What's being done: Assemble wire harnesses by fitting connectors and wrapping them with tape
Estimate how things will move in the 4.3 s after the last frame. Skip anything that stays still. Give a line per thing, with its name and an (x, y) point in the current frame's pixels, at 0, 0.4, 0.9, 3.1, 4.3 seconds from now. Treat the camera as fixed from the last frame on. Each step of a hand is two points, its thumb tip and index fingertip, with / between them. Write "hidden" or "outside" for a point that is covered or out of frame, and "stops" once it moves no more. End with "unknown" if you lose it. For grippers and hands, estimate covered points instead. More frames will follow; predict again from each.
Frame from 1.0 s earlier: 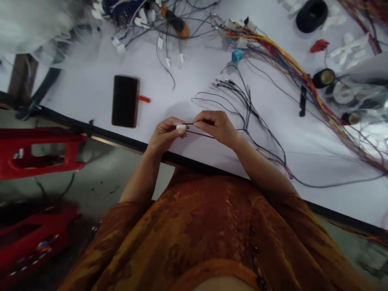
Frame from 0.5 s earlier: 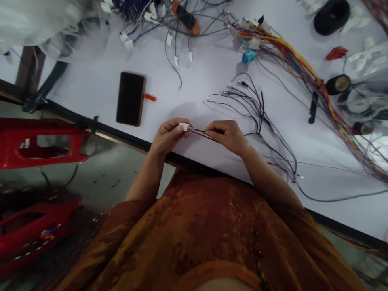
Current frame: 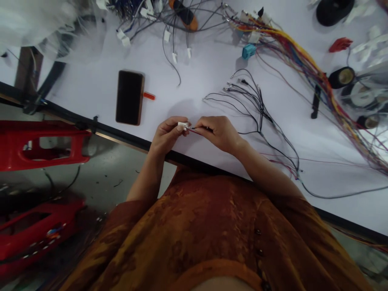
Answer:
long multicolored wire bundle: (312, 71) (312, 71) (312, 71) (336, 81) (321, 87)
left hand: (184, 127)/(186, 120) (182, 126)/(186, 119) (192, 136)/(189, 128) (324, 54)/(330, 48) (275, 55)/(273, 51)
right hand: (194, 129)/(196, 134) (198, 130)/(200, 136) (192, 137)/(191, 140) (341, 92)/(334, 95) outside

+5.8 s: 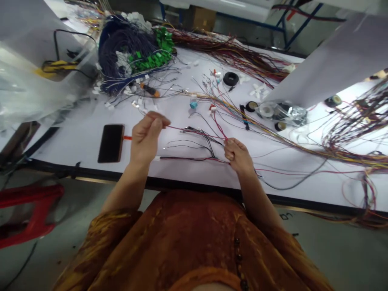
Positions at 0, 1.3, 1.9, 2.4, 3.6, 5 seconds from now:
red wire with white plugs: (223, 139) (222, 149) (227, 145) (231, 150) (225, 149) hidden
left hand: (159, 117)/(168, 124) (218, 152)/(218, 151) (202, 140)/(205, 134) (176, 142)/(177, 145) (157, 145)/(162, 146) (161, 154)/(158, 154)
right hand: (227, 141)/(227, 145) (223, 149)/(223, 153) (228, 146)/(227, 150) (226, 138)/(228, 132) (169, 152)/(172, 155) unknown

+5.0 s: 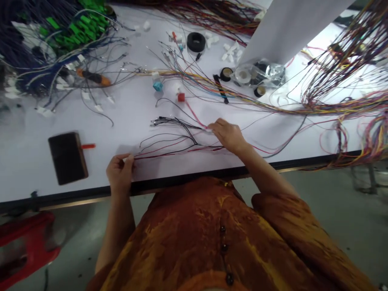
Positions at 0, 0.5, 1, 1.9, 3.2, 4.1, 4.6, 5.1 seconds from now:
wire harness with white connector: (129, 158) (130, 160) (139, 161) stops
yellow wire: hidden hidden hidden hidden hidden hidden (221, 81) (238, 88)
left hand: (134, 156)/(132, 156) (138, 157)/(132, 155) (163, 155)/(163, 154) (162, 153)/(163, 153) (161, 156)/(162, 154) (165, 157)/(163, 154) (202, 95)/(206, 92) (186, 76)/(182, 64)

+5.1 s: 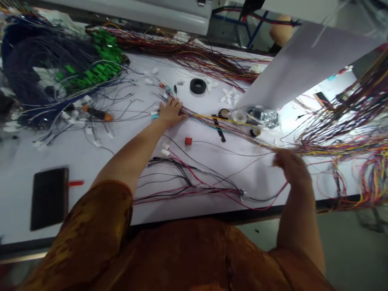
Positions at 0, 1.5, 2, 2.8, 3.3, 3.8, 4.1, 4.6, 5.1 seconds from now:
yellow wire: (233, 131) (183, 170) (176, 173) (187, 191) (183, 190) (183, 190) (193, 159) (195, 184) (191, 188)
left hand: (186, 114)/(183, 102) (142, 125)/(151, 125) (60, 163)/(99, 171) (161, 207)/(166, 190) (140, 177)/(152, 181) (120, 205)/(142, 193) (144, 206)/(148, 188) (181, 189)/(187, 180) (124, 194)/(139, 194)
right hand: (284, 150)/(272, 149) (204, 193)/(201, 194) (219, 164)/(218, 167) (204, 170)/(202, 180) (205, 189)/(194, 189) (196, 182)/(196, 182) (200, 174)/(200, 168) (197, 185)/(192, 183) (207, 172)/(208, 162)

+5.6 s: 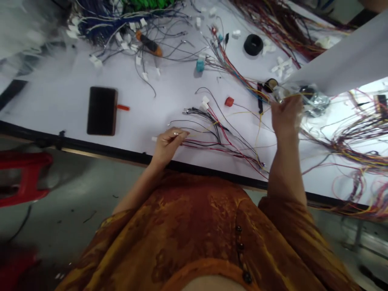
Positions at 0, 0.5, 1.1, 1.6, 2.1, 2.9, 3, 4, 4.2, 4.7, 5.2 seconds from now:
wire harness with white connector: (155, 139) (155, 139) (154, 137) (153, 130) (155, 131) (154, 134) (153, 134) (149, 132) (152, 130) (155, 127) (152, 127)
yellow wire: (255, 144) (206, 110) (214, 97) (217, 100) (218, 98) (213, 96) (217, 92) (237, 143) (239, 143) (236, 138) (236, 138)
left hand: (189, 132)/(187, 140) (178, 117)/(180, 119) (162, 140)/(159, 127) (153, 130)/(158, 128) (154, 128)/(159, 129) (163, 135)/(161, 132) (162, 135)/(160, 132) (162, 131)/(156, 130) (162, 130)/(156, 128) (165, 130)/(159, 129) (163, 129)/(157, 126)
right hand: (266, 106)/(275, 104) (216, 79)/(223, 61) (171, 114)/(173, 115) (168, 132)/(172, 137) (171, 132)/(175, 138) (175, 122)/(173, 124) (194, 102)/(191, 102) (258, 133)/(259, 144) (238, 124)/(237, 128) (174, 140)/(173, 141) unknown

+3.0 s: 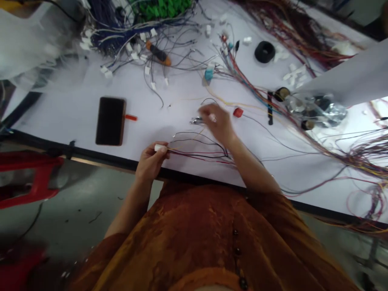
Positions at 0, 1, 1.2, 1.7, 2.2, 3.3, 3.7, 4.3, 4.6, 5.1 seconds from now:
wire harness with white connector: (160, 148) (157, 148) (159, 145) (163, 140) (160, 140) (162, 145) (163, 151) (168, 145) (156, 136) (159, 144)
yellow wire: (224, 101) (243, 152) (246, 154) (243, 148) stops
black tape roll with yellowish core: (281, 94) (281, 94) (281, 94) (281, 94) hidden (182, 152) (179, 156) (182, 154) (189, 155) (180, 137)
left hand: (169, 148)/(167, 144) (169, 146)/(163, 143) (170, 144)/(163, 141) (171, 143)/(166, 140) (171, 142)/(164, 138) (175, 145)/(169, 143) (175, 150)/(170, 147) (179, 145)/(172, 143) (167, 135)/(160, 136) (171, 144)/(166, 140)
right hand: (202, 114)/(199, 114) (267, 145)/(268, 157) (248, 138)/(246, 142) (180, 152)/(179, 152) unknown

